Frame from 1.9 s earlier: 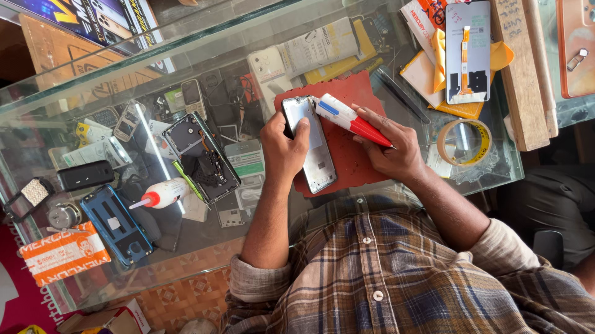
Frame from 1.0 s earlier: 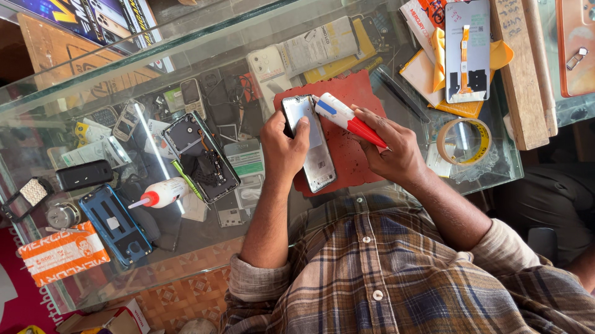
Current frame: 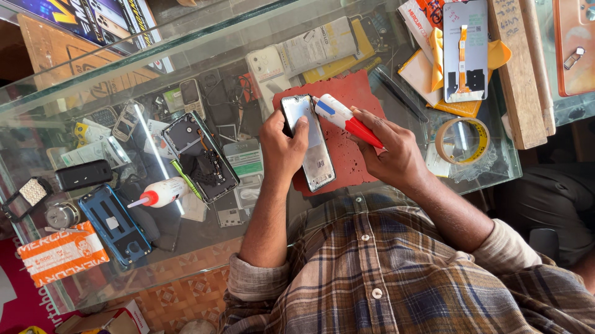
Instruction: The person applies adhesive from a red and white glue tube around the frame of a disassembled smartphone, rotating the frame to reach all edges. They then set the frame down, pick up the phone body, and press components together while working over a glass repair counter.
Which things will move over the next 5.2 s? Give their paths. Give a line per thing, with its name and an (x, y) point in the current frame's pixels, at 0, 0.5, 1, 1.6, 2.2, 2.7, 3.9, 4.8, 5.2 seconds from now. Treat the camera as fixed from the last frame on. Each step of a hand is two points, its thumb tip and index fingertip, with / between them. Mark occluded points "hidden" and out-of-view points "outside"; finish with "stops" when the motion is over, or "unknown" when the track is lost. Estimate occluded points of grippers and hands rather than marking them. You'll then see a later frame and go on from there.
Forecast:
red and white glue tube: (348, 122) (352, 121) (348, 120) (347, 119) (348, 122) (349, 124) (352, 135) (353, 144) (354, 148)
left hand: (303, 117)/(300, 117) (298, 100)/(298, 80) (296, 102)/(300, 88) stops
right hand: (355, 139)/(356, 110) (355, 140)/(361, 110) (358, 137)/(357, 108) (359, 138)/(355, 109) (359, 140)/(356, 113) (359, 143)/(357, 116) (361, 154)/(360, 128) (365, 162)/(362, 136) (368, 166)/(362, 140)

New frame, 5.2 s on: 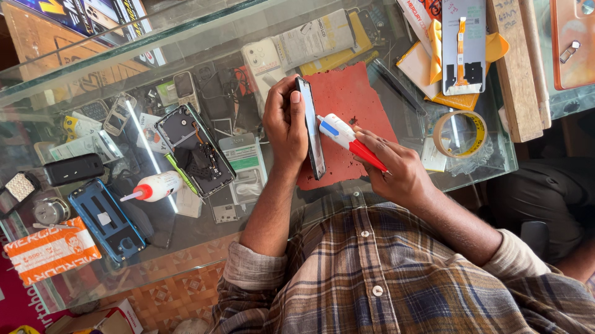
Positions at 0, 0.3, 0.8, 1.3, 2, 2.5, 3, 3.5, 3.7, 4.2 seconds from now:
red and white glue tube: (351, 142) (352, 145) (353, 148) (355, 153) (356, 159) (357, 164) (360, 169) (360, 173) (361, 175) (363, 180)
right hand: (366, 160)/(360, 134) (369, 163)/(362, 137) (370, 167)/(361, 141) (368, 171)/(361, 147) (376, 177)/(364, 154) (375, 182)/(365, 156) (375, 187)/(366, 160) (378, 192)/(367, 164) (379, 193)/(368, 167) (384, 197)/(370, 171)

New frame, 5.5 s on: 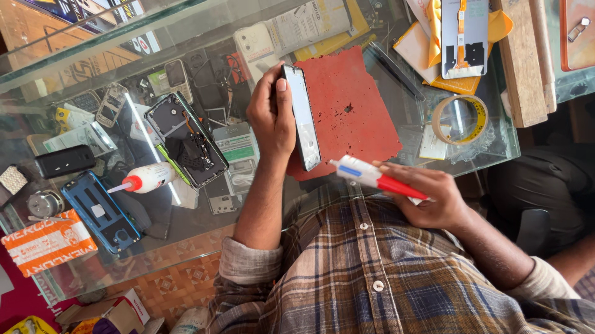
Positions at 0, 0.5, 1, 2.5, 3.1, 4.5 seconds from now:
silver smartphone frame: (303, 117) (275, 83) (295, 104) (298, 108) stops
red and white glue tube: (377, 178) (404, 133) (362, 123) (354, 120) (357, 125) (359, 140)
left hand: (281, 81)/(281, 67) (253, 91)/(243, 83) (298, 131)/(282, 118) (307, 136)/(290, 121) stops
right hand: (388, 191)/(383, 166) (402, 148)/(412, 120) (365, 141)/(372, 113) (364, 141)/(364, 114) (370, 146)/(366, 119) (377, 159)/(368, 135)

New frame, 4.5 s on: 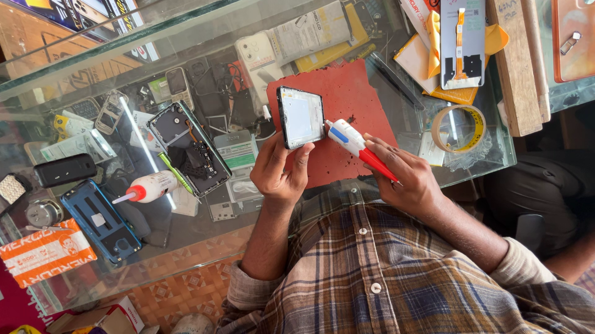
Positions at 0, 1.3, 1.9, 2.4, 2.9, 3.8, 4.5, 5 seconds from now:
silver smartphone frame: (300, 118) (301, 118) (300, 119) (284, 136) (310, 159) (310, 126) stops
red and white glue tube: (360, 148) (364, 159) (366, 167) (411, 142) (412, 136) (366, 127) (346, 108) (344, 108)
left hand: (311, 145)/(294, 132) (310, 145)/(294, 133) (308, 145)/(292, 129) (198, 154)/(243, 120) (232, 133)/(292, 143) (303, 134)/(304, 138) (307, 135)/(298, 109) (307, 135)/(300, 109)
right hand: (377, 166)/(369, 143) (385, 179)/(372, 153) (381, 184)/(373, 160) (410, 157)/(422, 131) (411, 149)/(422, 124) (371, 144)/(378, 115) (352, 127)/(356, 99) (354, 128)/(354, 101)

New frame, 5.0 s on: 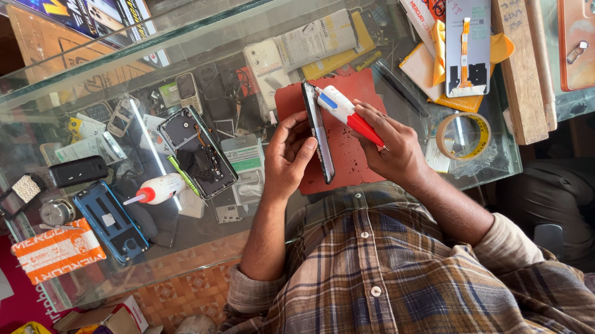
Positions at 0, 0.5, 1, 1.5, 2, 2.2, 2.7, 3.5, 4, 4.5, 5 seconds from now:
red and white glue tube: (350, 114) (350, 114) (350, 115) (351, 117) (351, 121) (352, 122) (353, 126) (356, 134) (357, 138) (359, 143) (360, 148)
right hand: (359, 133)/(359, 107) (361, 133)/(359, 105) (360, 134)/(359, 109) (360, 137)/(359, 113) (364, 140)/(360, 115) (366, 142)/(361, 116) (367, 146)/(362, 121) (368, 154)/(364, 128) (369, 158)/(365, 134) (374, 162)/(366, 139) (375, 167)/(367, 143)

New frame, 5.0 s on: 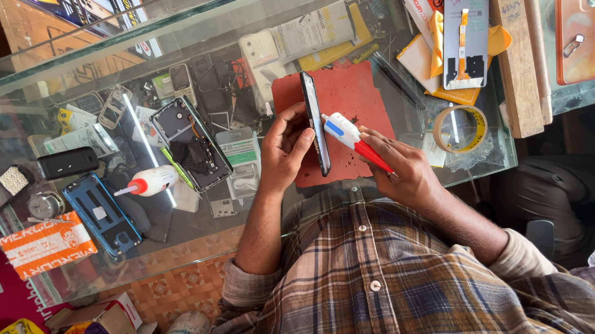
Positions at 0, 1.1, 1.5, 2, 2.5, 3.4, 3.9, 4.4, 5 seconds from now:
silver smartphone frame: (315, 123) (315, 124) (315, 124) (316, 124) (315, 124) (315, 124) (313, 125) (299, 109) (303, 108)
red and white glue tube: (357, 141) (363, 157) (364, 163) (366, 168) (368, 174) (372, 185) (377, 191) (390, 169) (379, 178)
left hand: (310, 131)/(305, 105) (310, 132)/(305, 106) (309, 132)/(305, 107) (309, 131)/(305, 106) (309, 132)/(304, 106) (308, 132)/(303, 107) (305, 134)/(300, 109) (282, 131)/(283, 114) (284, 132)/(286, 113)
right hand: (372, 161)/(364, 136) (379, 176)/(369, 150) (385, 180)/(371, 154) (384, 185)/(372, 160) (384, 190)/(374, 165) (386, 200)/(378, 178) (388, 205)/(381, 183) (397, 184)/(401, 153) (385, 191)/(386, 163)

